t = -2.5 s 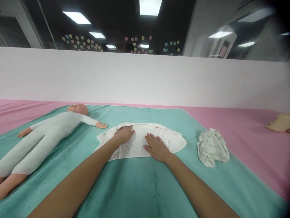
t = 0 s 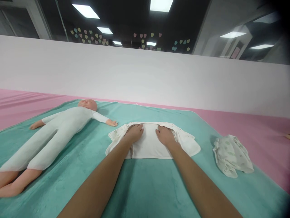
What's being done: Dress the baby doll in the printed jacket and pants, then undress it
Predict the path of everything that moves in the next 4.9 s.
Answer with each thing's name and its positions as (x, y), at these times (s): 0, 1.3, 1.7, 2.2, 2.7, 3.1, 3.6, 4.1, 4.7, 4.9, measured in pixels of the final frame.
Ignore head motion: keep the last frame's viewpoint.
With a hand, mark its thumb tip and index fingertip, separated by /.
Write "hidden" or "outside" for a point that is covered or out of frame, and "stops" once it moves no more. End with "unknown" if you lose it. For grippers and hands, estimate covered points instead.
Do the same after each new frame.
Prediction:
right hand: (158, 130)/(158, 130) (151, 132)/(154, 126) (144, 137)/(145, 129) (133, 145)/(133, 135) (147, 134)/(149, 127) (155, 130)/(157, 125) (148, 133)/(148, 127) (150, 130)/(154, 125) (150, 131)/(148, 126) (149, 131)/(145, 126)

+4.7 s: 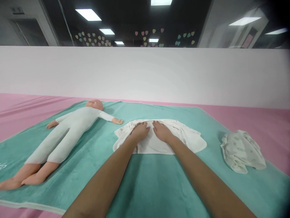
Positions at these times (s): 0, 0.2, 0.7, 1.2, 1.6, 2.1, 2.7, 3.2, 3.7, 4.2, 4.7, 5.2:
left hand: (149, 127)/(147, 126) (149, 127)/(147, 127) (152, 134)/(152, 128) (151, 159)/(156, 154) (142, 141)/(139, 145) (140, 141)/(144, 136) (140, 141)/(144, 136) (135, 136)/(139, 132) (133, 134)/(138, 132) (128, 130)/(126, 123) (126, 132)/(130, 126) (145, 149)/(150, 145)
right hand: (154, 128)/(152, 123) (153, 128)/(150, 123) (153, 126)/(151, 122) (148, 127)/(151, 122) (145, 138)/(148, 129) (143, 151)/(142, 138) (179, 132)/(176, 132) (180, 135)/(176, 133) stops

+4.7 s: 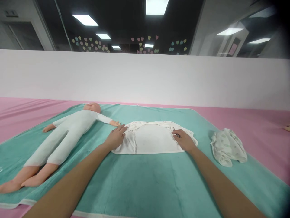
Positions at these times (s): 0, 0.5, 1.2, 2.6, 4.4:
left hand: (124, 133)/(128, 127) (142, 148)/(147, 144) (142, 146)/(141, 150) (142, 146)/(146, 144) unknown
right hand: (176, 136)/(173, 134) (174, 136)/(172, 133) (174, 136)/(171, 134) (173, 136)/(171, 134) (75, 133)/(93, 122)

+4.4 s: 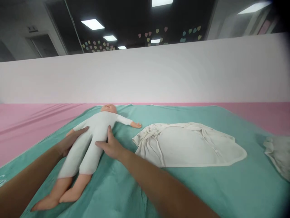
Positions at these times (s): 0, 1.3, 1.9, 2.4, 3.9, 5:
baby doll with white cloth body: (97, 130) (225, 139) (199, 138) (194, 136) (203, 130) (204, 133)
white printed baby jacket: (186, 145) (186, 145) (186, 145) (178, 152) (176, 146) (178, 145)
right hand: (95, 142)/(111, 127) (229, 132)/(209, 129) (206, 126)/(199, 129) (205, 129)/(195, 130) (213, 128)/(206, 126) (214, 131)/(209, 127)

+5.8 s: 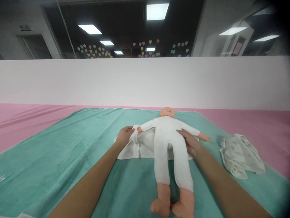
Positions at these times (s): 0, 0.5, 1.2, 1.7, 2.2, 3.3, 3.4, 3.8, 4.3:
baby doll with white cloth body: (168, 133) (161, 136) (155, 138) (157, 138) hidden (153, 142) (154, 142) (150, 143) (150, 139)
white printed baby jacket: (145, 144) (140, 143) (138, 136) (143, 134) (141, 139) (139, 136) (139, 136) (136, 137) (134, 135)
left hand: (135, 129)/(135, 130) (144, 136)/(145, 127) (139, 131)/(138, 119) (150, 136)/(152, 126) (145, 132)/(147, 122) (115, 134)/(115, 137) (115, 134)/(115, 137) (117, 134)/(118, 136) (134, 150)/(134, 151)
right hand: (177, 132)/(177, 129) (172, 133)/(171, 130) (164, 137)/(161, 131) (163, 134)/(160, 133) unknown

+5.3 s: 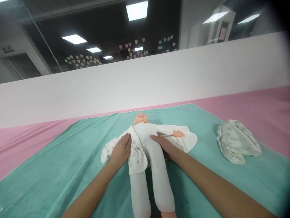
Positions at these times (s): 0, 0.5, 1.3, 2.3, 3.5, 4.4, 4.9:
baby doll with white cloth body: (145, 140) (147, 143) (145, 139) (145, 139) hidden (153, 139) (145, 144)
white printed baby jacket: (135, 150) (138, 153) (166, 145) (169, 144) (172, 140) (169, 139) (158, 139)
left hand: (131, 139)/(134, 135) (155, 129)/(154, 124) (171, 125)/(167, 122) (169, 130)/(168, 129) unknown

